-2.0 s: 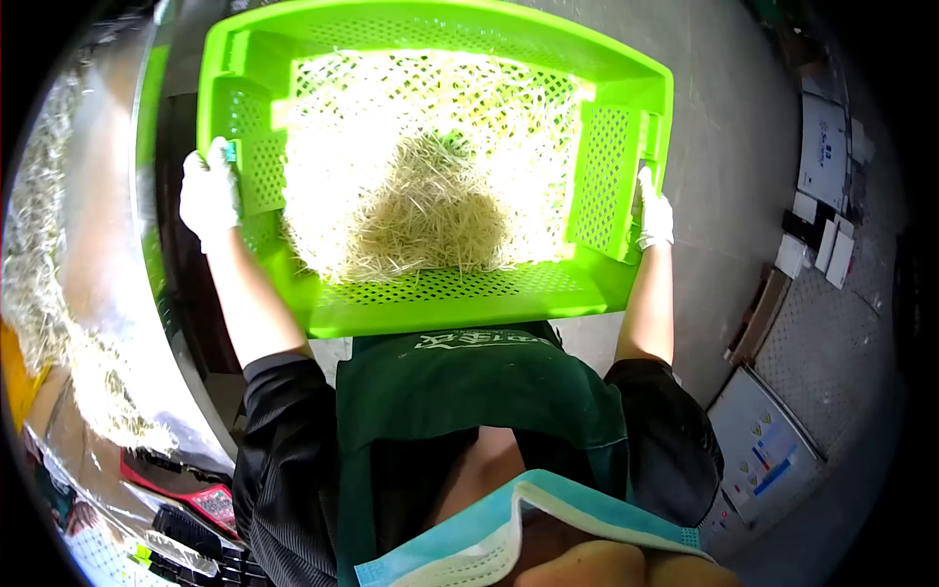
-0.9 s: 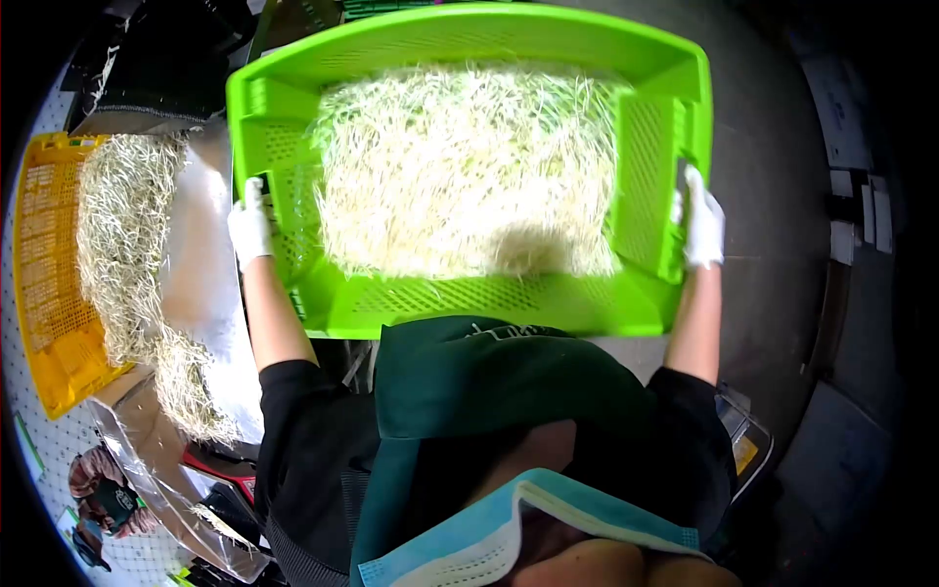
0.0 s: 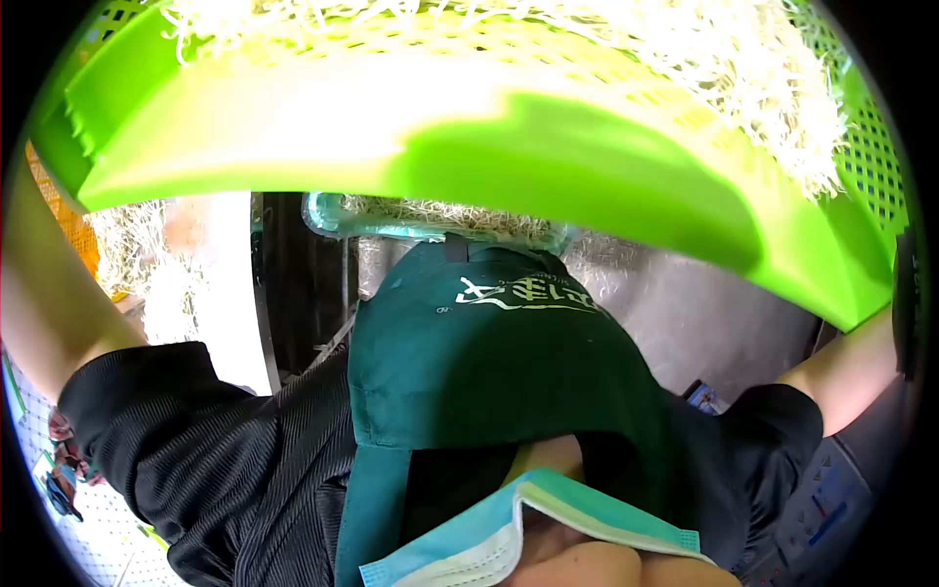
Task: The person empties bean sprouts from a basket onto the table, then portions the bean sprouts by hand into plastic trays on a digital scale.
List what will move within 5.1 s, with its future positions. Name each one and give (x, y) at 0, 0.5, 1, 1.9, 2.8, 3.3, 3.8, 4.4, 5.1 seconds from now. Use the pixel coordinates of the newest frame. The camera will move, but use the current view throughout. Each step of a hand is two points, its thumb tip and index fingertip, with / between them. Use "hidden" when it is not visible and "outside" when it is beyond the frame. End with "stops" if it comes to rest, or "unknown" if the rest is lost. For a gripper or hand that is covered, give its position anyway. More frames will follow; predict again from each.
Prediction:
green perforated plastic basket: (469, 59) (501, 141) (475, 149) (500, 151) (486, 123) (476, 152) (451, 146) stops

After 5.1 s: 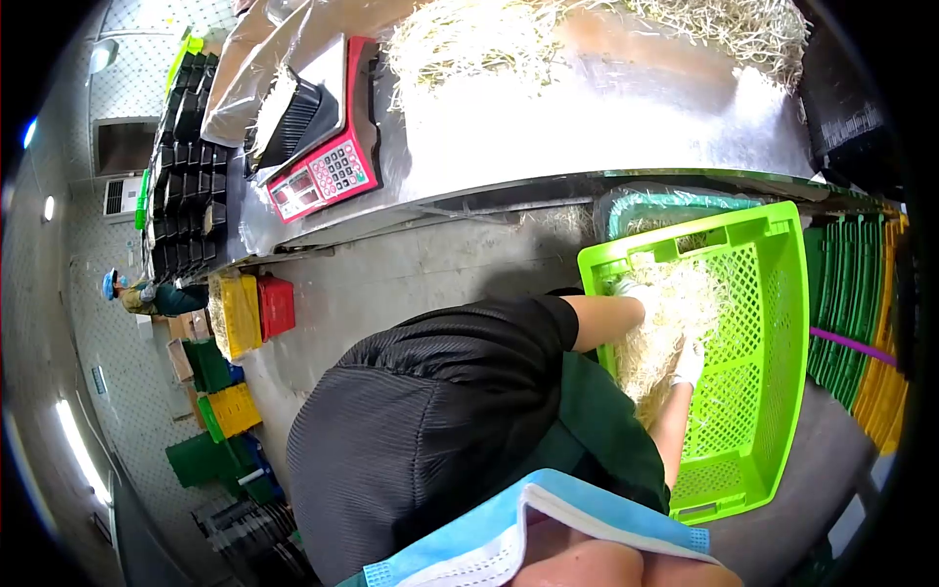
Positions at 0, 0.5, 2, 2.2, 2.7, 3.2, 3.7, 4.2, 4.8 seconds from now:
black plastic tray: hidden hidden hidden hidden (833, 101) (786, 102) (649, 103) (657, 111) (657, 111)
stack of black plastic trays: hidden hidden hidden hidden (793, 97) (756, 111) (755, 92) (752, 74) (752, 74)
left hand: (656, 301)/(649, 293) (685, 318)/(681, 333) unknown
right hand: (685, 332)/(679, 336) (703, 345)/(709, 332) unknown

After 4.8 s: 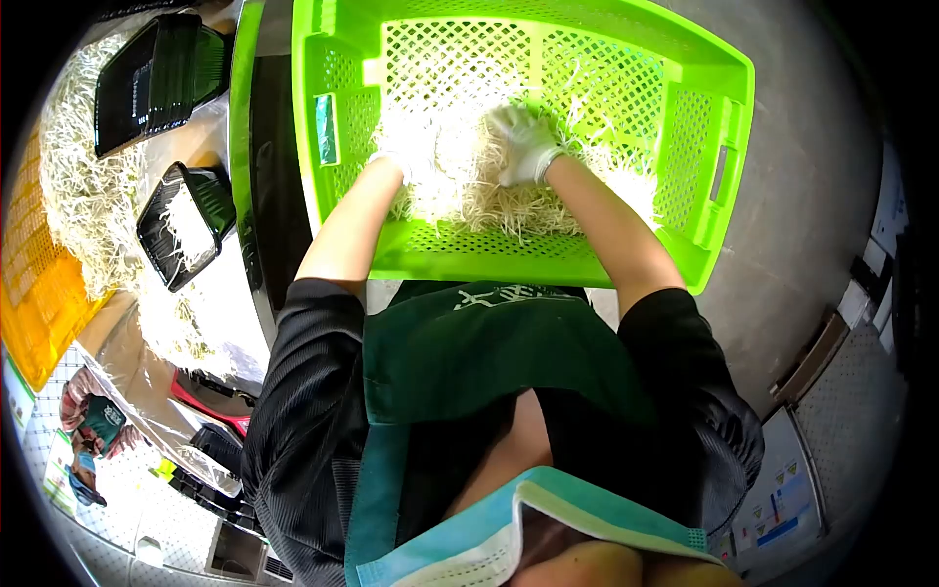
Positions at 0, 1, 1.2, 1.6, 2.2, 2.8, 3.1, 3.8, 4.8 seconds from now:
black plastic tray: (185, 225) (185, 225) (185, 225) (185, 225) (185, 225) (185, 225) (185, 225) (185, 225) (192, 206)
left hand: (445, 191)/(436, 123) (411, 174)/(411, 141) (411, 162)/(411, 132) (465, 175)/(476, 149) (459, 154)/(459, 112) (454, 155)/(454, 124) (442, 155)/(440, 131) (432, 210)/(431, 173) (167, 258)/(162, 258)
right hand: (501, 178)/(493, 111) (560, 176)/(547, 120) (553, 166)/(549, 107) (499, 95)/(514, 45) (465, 132)/(481, 112) (495, 191)/(479, 123) (498, 167)/(477, 110) (494, 133)/(515, 62) (460, 184)/(450, 108)

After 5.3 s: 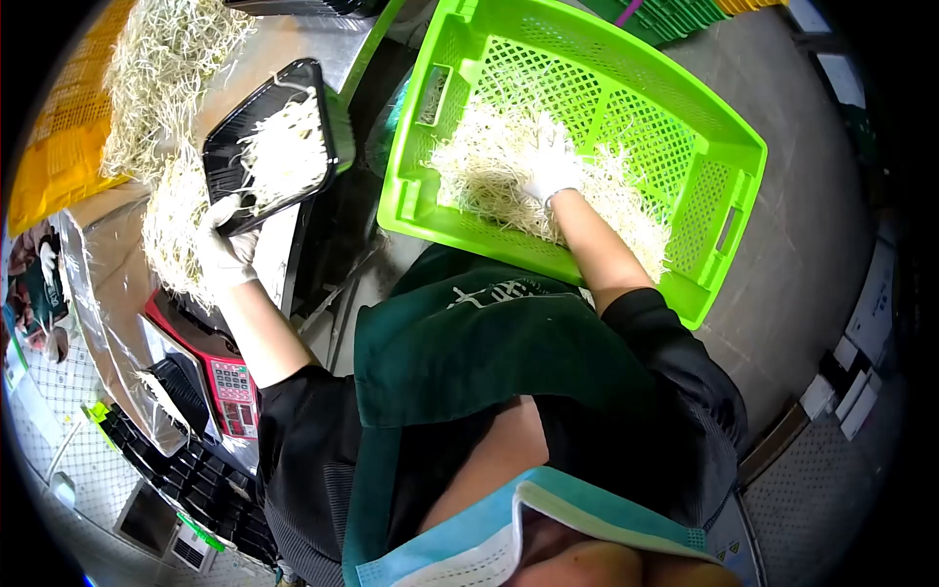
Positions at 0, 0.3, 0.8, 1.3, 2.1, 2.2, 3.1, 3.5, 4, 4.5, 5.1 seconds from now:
black plastic tray: (276, 147) (386, 146) (569, 164) (537, 166) (233, 121) (233, 122) (260, 115) (258, 118) (240, 129) (249, 126) (249, 126)
handful of bean sprouts: (525, 169) (566, 149) (562, 167) (517, 169) (231, 114) (230, 115) (251, 109) (254, 110) (222, 140) (242, 117) (242, 117)
left hand: (225, 203)/(229, 191) (304, 187)/(307, 160) (535, 191)/(540, 131) (475, 198)/(491, 135) (176, 153)/(176, 143) (159, 146)/(149, 140) (242, 137)/(186, 99) (243, 136)/(195, 101) (159, 165)/(144, 148) (398, 144)/(374, 79) (555, 227)/(575, 173)
right hand: (525, 178)/(535, 135) (554, 154)/(548, 124) (580, 207)/(596, 132) (529, 229)/(520, 131) (582, 195)/(596, 146) (584, 193)/(598, 146) (277, 111)/(235, 70) (273, 74)/(256, 66) (215, 128)/(203, 105) (645, 168)/(661, 141) (599, 252)/(598, 194)

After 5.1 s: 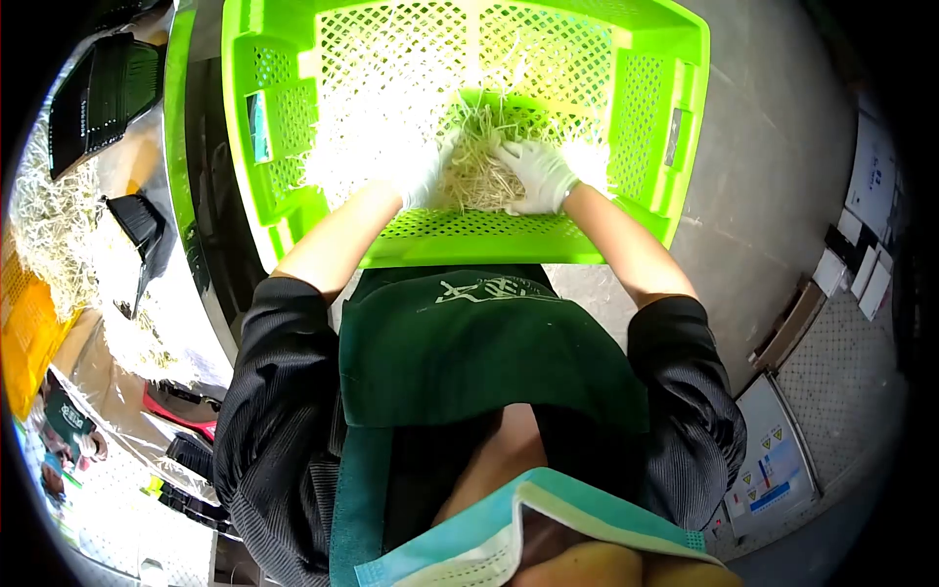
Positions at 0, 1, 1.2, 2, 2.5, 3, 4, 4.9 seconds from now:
left hand: (450, 198)/(457, 126) (443, 134)/(429, 115) (436, 152)/(426, 134) (455, 155)/(483, 132) (481, 141)/(465, 104) (464, 112)/(454, 77) (419, 125)/(424, 87) (57, 130)/(56, 131)
right hand: (516, 205)/(495, 138) (511, 173)/(502, 119) (523, 157)/(511, 112) (474, 78)/(489, 78) (459, 140)/(474, 97) (479, 134)/(485, 71) (451, 118)/(470, 68) (451, 137)/(478, 62)

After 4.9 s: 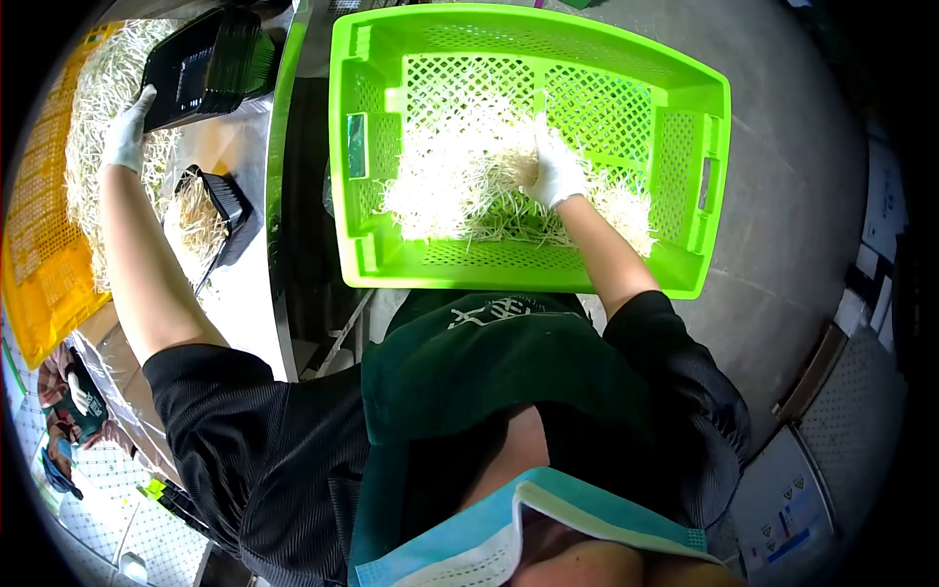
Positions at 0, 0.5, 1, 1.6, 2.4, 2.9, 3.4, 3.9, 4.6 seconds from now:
black plastic tray: (183, 70) (167, 73) (312, 204) (572, 187) (495, 194) (173, 227) (166, 243) stops
stack of black plastic trays: (232, 62) (237, 68) (208, 83) stops
handful of bean sprouts: (514, 161) (526, 154) (553, 152) (555, 177) (483, 194) (159, 230) (152, 248) stops
left hand: (146, 90)/(140, 93) (97, 117)/(96, 120) (202, 232)/(200, 209) (539, 221)/(545, 160) (442, 244)/(442, 173) (154, 318)/(153, 312) (205, 335)/(180, 298) (438, 173)/(408, 141) (450, 177)/(410, 155)
right hand: (521, 180)/(547, 116) (521, 176)/(555, 116) (552, 139)/(544, 125) (553, 205)/(572, 128) (514, 234)/(509, 162) (528, 203)/(532, 148) (622, 180)/(651, 164) (600, 246)/(620, 177) (617, 210)/(611, 176)

